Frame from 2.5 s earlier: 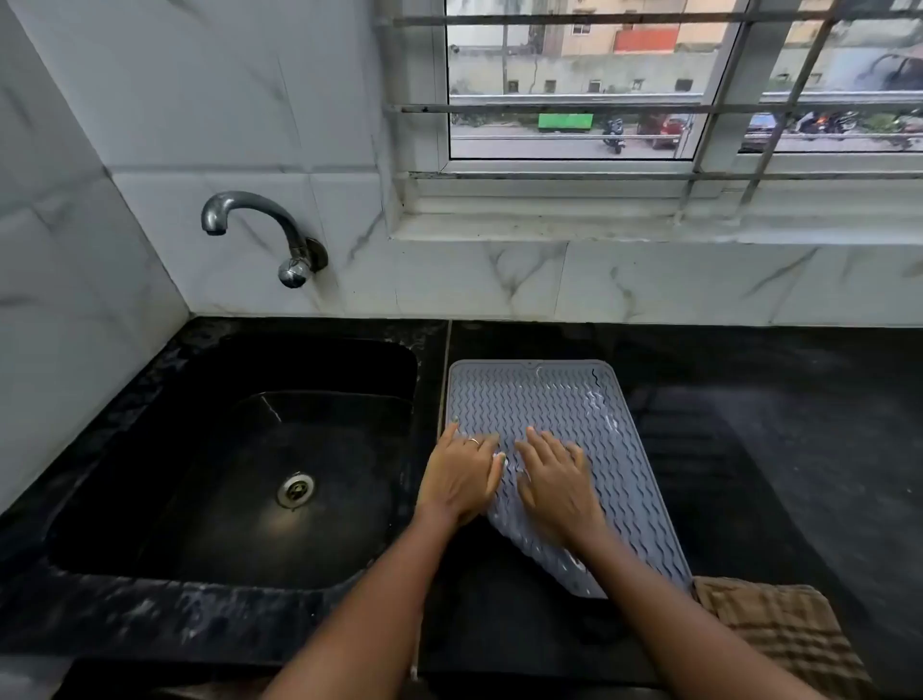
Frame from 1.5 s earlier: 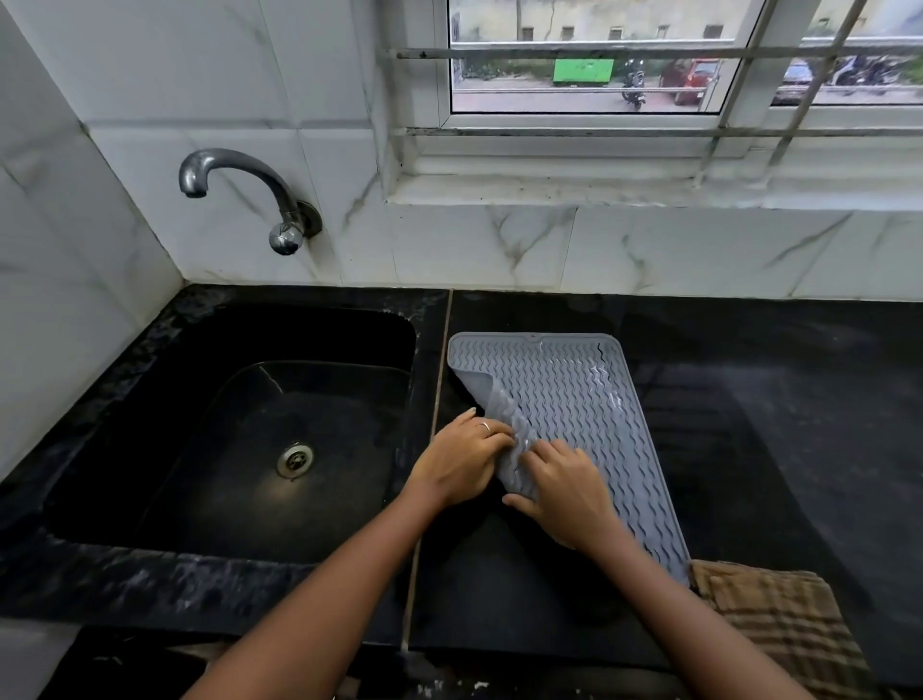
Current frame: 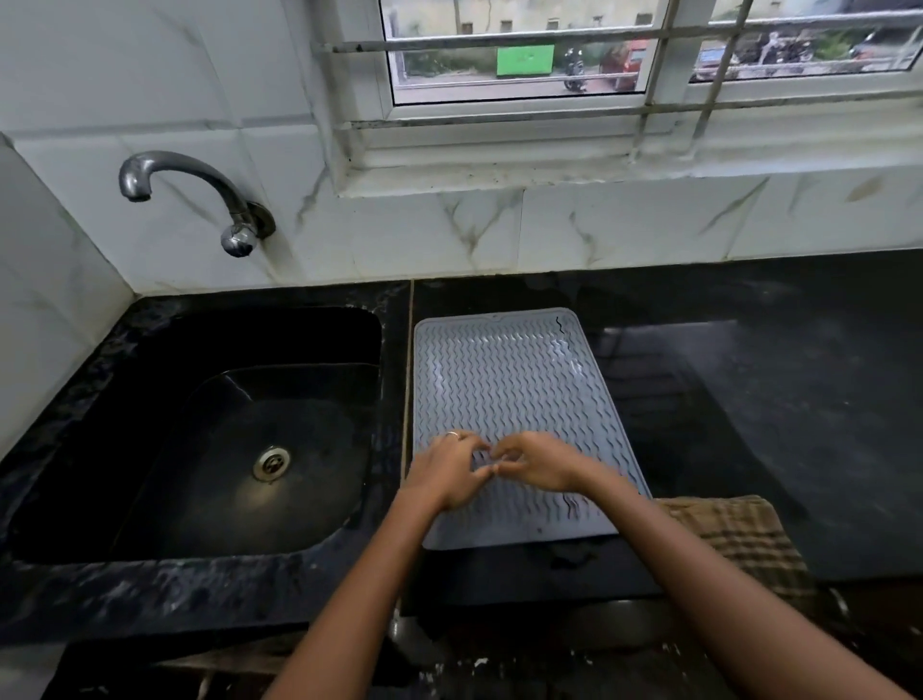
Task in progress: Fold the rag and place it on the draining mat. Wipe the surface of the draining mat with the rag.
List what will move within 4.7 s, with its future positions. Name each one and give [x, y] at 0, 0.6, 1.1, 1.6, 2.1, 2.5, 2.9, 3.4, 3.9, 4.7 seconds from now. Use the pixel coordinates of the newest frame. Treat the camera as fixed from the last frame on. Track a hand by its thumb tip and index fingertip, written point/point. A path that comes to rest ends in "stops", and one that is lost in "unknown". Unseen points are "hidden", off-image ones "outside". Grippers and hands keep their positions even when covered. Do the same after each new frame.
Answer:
brown checkered rag: [738, 546] [738, 546] [742, 566] [728, 500] [532, 394] [520, 386] [507, 381] [530, 359] [551, 354] [566, 305]
left hand: [497, 464]/[488, 437] [697, 486]/[674, 464] [725, 537]/[677, 496] [696, 471]/[678, 465] [495, 430]/[495, 415] [487, 388]/[484, 376] [521, 413]/[502, 372] [513, 359]/[510, 356] [539, 333]/[558, 345] [512, 341]/[497, 315]
right hand: [489, 467]/[487, 462] [706, 500]/[703, 499] [762, 545]/[752, 519] [737, 465]/[716, 446] [569, 419]/[562, 416] [549, 383]/[545, 380] [534, 392]/[520, 370] [568, 362]/[574, 333] [536, 337]/[544, 322] [548, 317]/[534, 306]

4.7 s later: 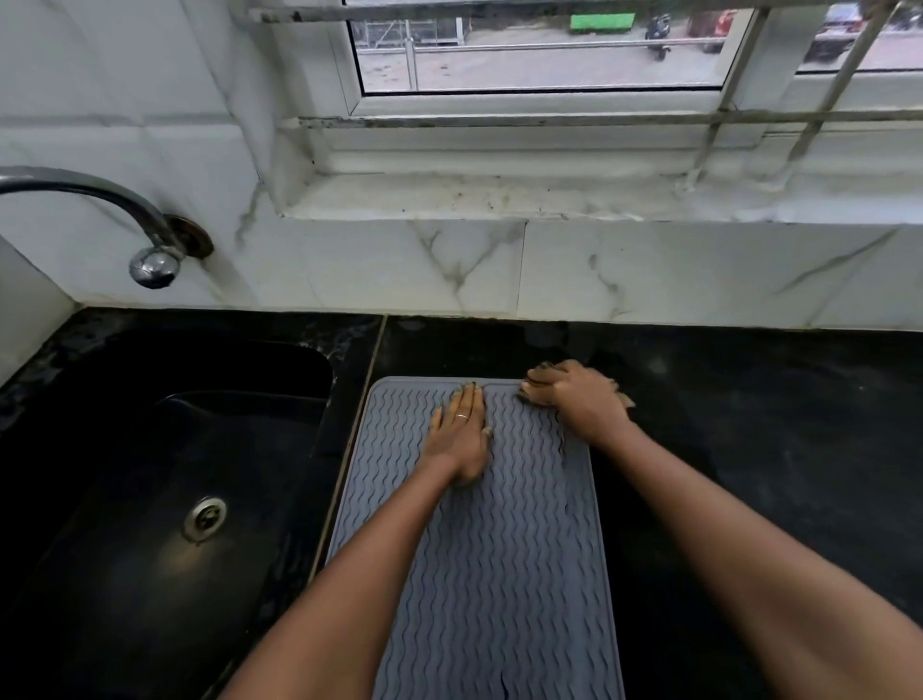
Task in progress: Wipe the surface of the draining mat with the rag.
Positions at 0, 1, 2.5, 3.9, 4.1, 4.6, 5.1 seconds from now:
brown checkered rag: [565, 387] [623, 383] [573, 433] [580, 434] [588, 498] [568, 439] [565, 546]
left hand: [488, 424]/[475, 383] [521, 430]/[528, 386] [560, 393]/[549, 390] [547, 390]/[544, 397] [551, 387]/[549, 393] [515, 447]/[519, 411] [516, 451]/[520, 413]
right hand: [540, 397]/[526, 377] [636, 370]/[607, 335] [574, 437]/[569, 419] [563, 439]/[566, 400] [570, 497]/[567, 467] [540, 447]/[539, 409] [545, 515]/[544, 519]

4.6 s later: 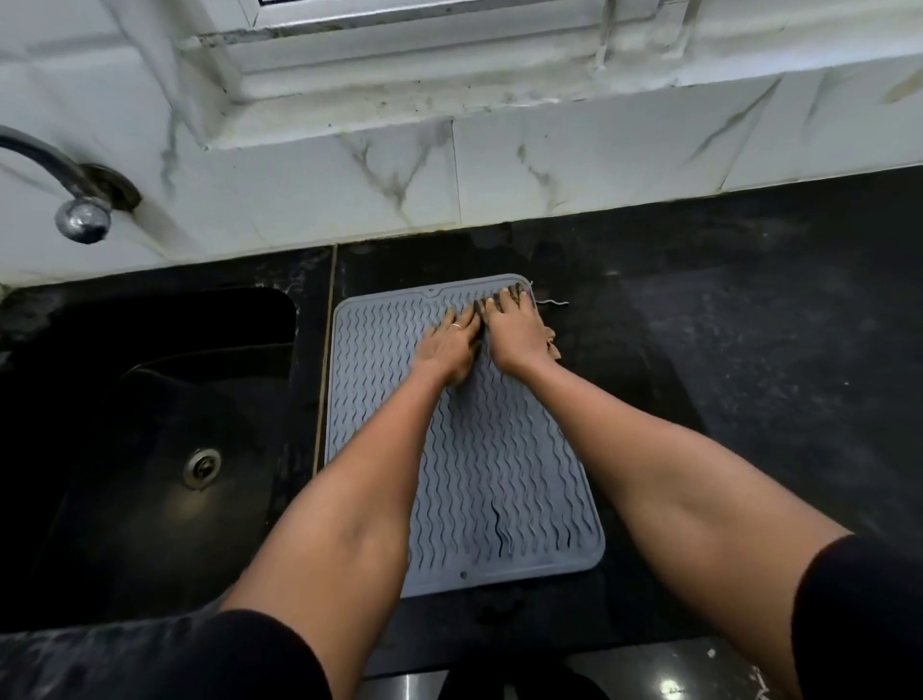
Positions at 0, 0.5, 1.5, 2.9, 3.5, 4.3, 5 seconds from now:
brown checkered rag: [522, 318] [529, 396] [552, 337] [551, 439] [502, 391] [535, 458] [506, 446]
left hand: [477, 335]/[476, 304] [478, 338]/[477, 306] [517, 365]/[520, 349] [470, 415]/[455, 375] [467, 473]/[448, 424] [465, 500]/[443, 449] [439, 455]/[435, 429]
right hand: [498, 328]/[493, 297] [509, 374]/[508, 380] [563, 344]/[539, 319] [536, 457]/[520, 420] [510, 425]/[482, 384] [541, 488]/[523, 442] [527, 458]/[493, 423]

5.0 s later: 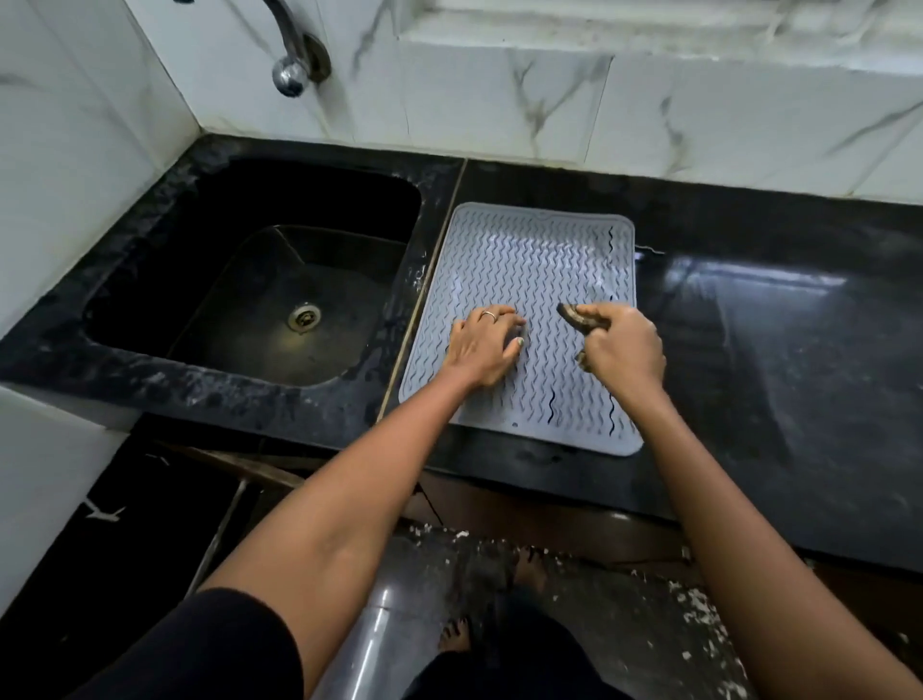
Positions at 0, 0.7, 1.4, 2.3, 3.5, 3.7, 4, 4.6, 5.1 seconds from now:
brown checkered rag: [587, 325] [569, 225] [580, 217] [570, 295] [563, 259] [559, 332] [564, 268] [564, 416] [558, 304]
left hand: [519, 334]/[519, 317] [536, 255]/[530, 227] [536, 255]/[531, 224] [534, 253]/[531, 224] [524, 277]/[525, 247] [525, 280]/[525, 247] [529, 285]/[525, 254] [528, 294]/[524, 260] [520, 300]/[518, 269]
right hand: [603, 336]/[580, 306] [566, 228]/[562, 222] [577, 212]/[574, 210] [566, 304]/[566, 295] [558, 260]/[565, 251] [553, 331]/[556, 331] [569, 262]/[567, 250] [545, 379]/[559, 383] [556, 309]/[553, 314]

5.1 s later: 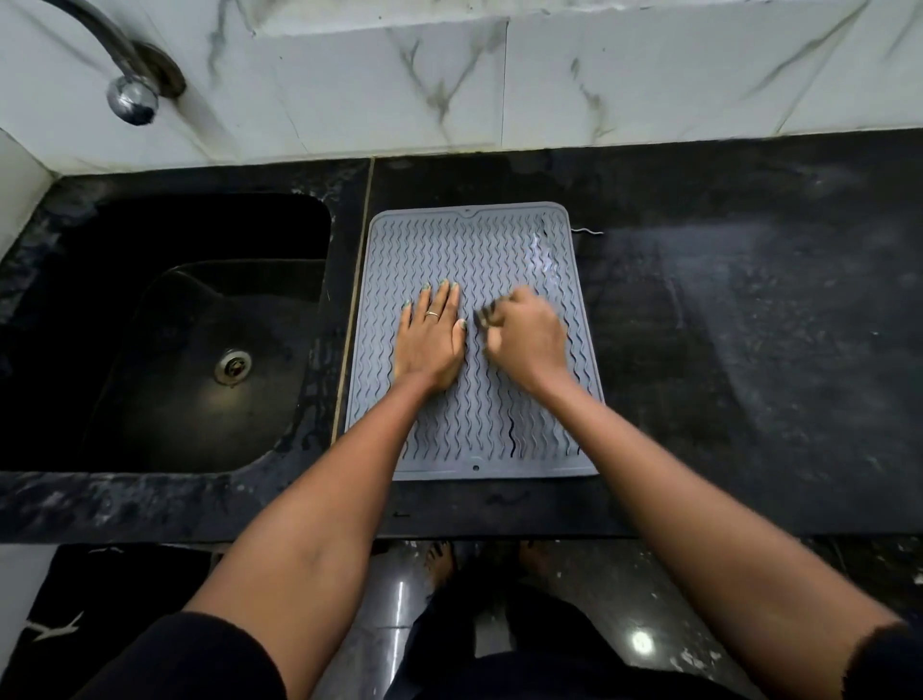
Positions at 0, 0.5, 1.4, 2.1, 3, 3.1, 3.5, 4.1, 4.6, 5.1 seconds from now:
brown checkered rag: [499, 318] [516, 352] [473, 202] [471, 284] [462, 246] [467, 304] [467, 218] [461, 368] [457, 276] [453, 370]
left hand: [459, 317]/[451, 281] [460, 320]/[451, 281] [442, 241]/[431, 214] [438, 246]/[430, 213] [429, 247]/[428, 215] [430, 247]/[428, 214] [431, 245]/[429, 213] [433, 248]/[430, 215] [429, 281]/[423, 250] [431, 294]/[422, 260]
right hand: [498, 324]/[496, 329] [514, 342]/[505, 316] [466, 227]/[459, 197] [472, 299]/[462, 294] [464, 256]/[457, 238] [466, 344]/[457, 306] [466, 209]/[464, 190] [452, 378]/[455, 378] [454, 291]/[449, 271] [454, 363]/[447, 358]

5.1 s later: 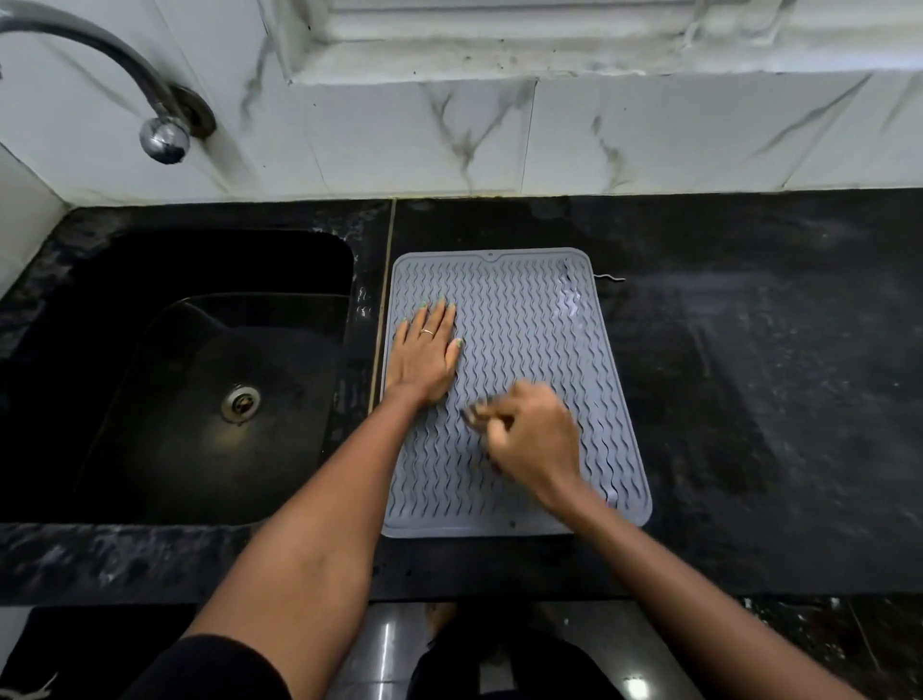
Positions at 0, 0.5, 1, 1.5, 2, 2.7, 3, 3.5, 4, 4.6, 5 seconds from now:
brown checkered rag: [489, 419] [489, 505] [509, 465] [518, 402] [501, 395] [454, 264] [454, 313] [457, 268] [476, 351] [456, 277] [458, 386]
left hand: [457, 337]/[448, 302] [451, 351]/[444, 314] [451, 352]/[444, 315] [451, 351]/[442, 314] [449, 347]/[441, 312] [422, 281]/[419, 252] [418, 280]/[416, 249] [421, 279]/[416, 249] [423, 280]/[417, 250] [435, 280]/[442, 256] [438, 278]/[445, 253]
right hand: [490, 411]/[481, 405] [491, 518]/[478, 510] [516, 489]/[502, 477] [543, 390]/[523, 366] [480, 401]/[500, 350] [438, 269]/[439, 245] [450, 310]/[441, 304] [457, 262]/[458, 251] [475, 342]/[473, 326] [455, 268]/[457, 258] [447, 369]/[450, 370]

